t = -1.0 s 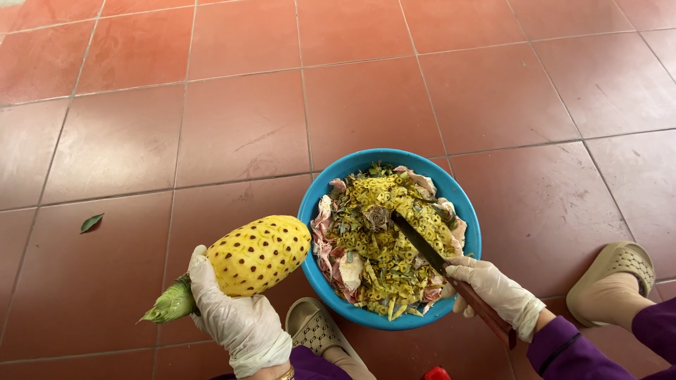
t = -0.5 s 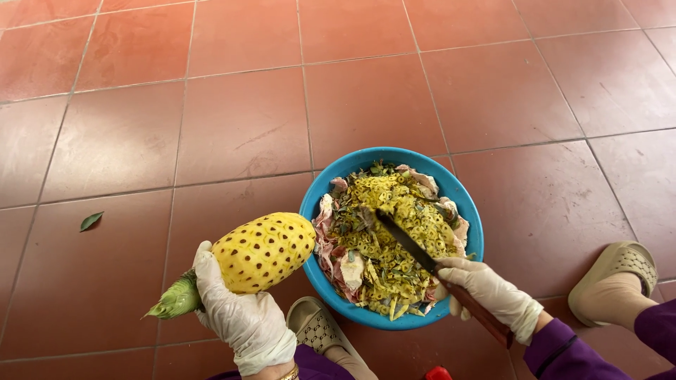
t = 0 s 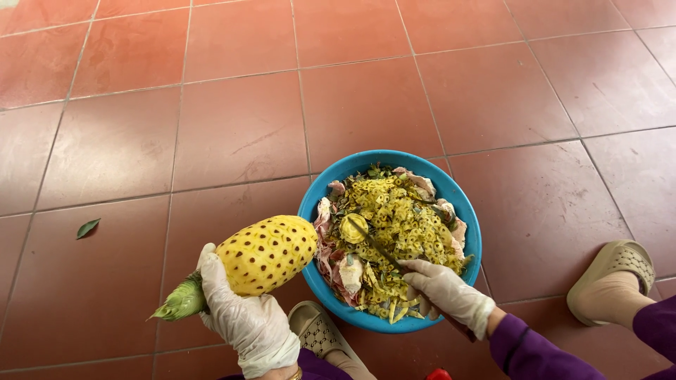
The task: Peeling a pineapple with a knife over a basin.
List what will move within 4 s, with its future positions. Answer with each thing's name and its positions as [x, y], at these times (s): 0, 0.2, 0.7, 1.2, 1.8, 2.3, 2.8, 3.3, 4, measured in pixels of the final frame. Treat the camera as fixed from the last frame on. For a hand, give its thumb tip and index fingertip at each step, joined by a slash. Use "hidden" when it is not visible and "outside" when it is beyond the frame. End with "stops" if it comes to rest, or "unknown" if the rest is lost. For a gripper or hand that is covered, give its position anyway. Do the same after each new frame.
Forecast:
peeled pineapple with green stem: [254, 260] [270, 254] [301, 247] [306, 246] [327, 246] [348, 242] [376, 240] [386, 238] [391, 238]
knife with wooden handle: [405, 271] [405, 273] [443, 297] [419, 266] [455, 317] [447, 304] [490, 283] [497, 281] [473, 249]
round pineapple end slice: [354, 228] [355, 227] [372, 222] [381, 246] [391, 254] [391, 254] hidden hidden hidden
left hand: [211, 256]/[203, 253] [232, 251]/[222, 241] [267, 235]/[256, 231] [271, 233]/[260, 231] [300, 230]/[288, 225] [328, 227]/[313, 221] [378, 223]/[354, 213] [403, 235]/[388, 218] [408, 242]/[358, 205]
right hand: [408, 276]/[399, 263] [408, 276]/[401, 265] [435, 298]/[425, 283] [419, 275]/[411, 264] [450, 321]/[437, 306] [449, 296]/[444, 308] [496, 275]/[484, 286] [505, 278]/[485, 275] [467, 263]/[468, 229]

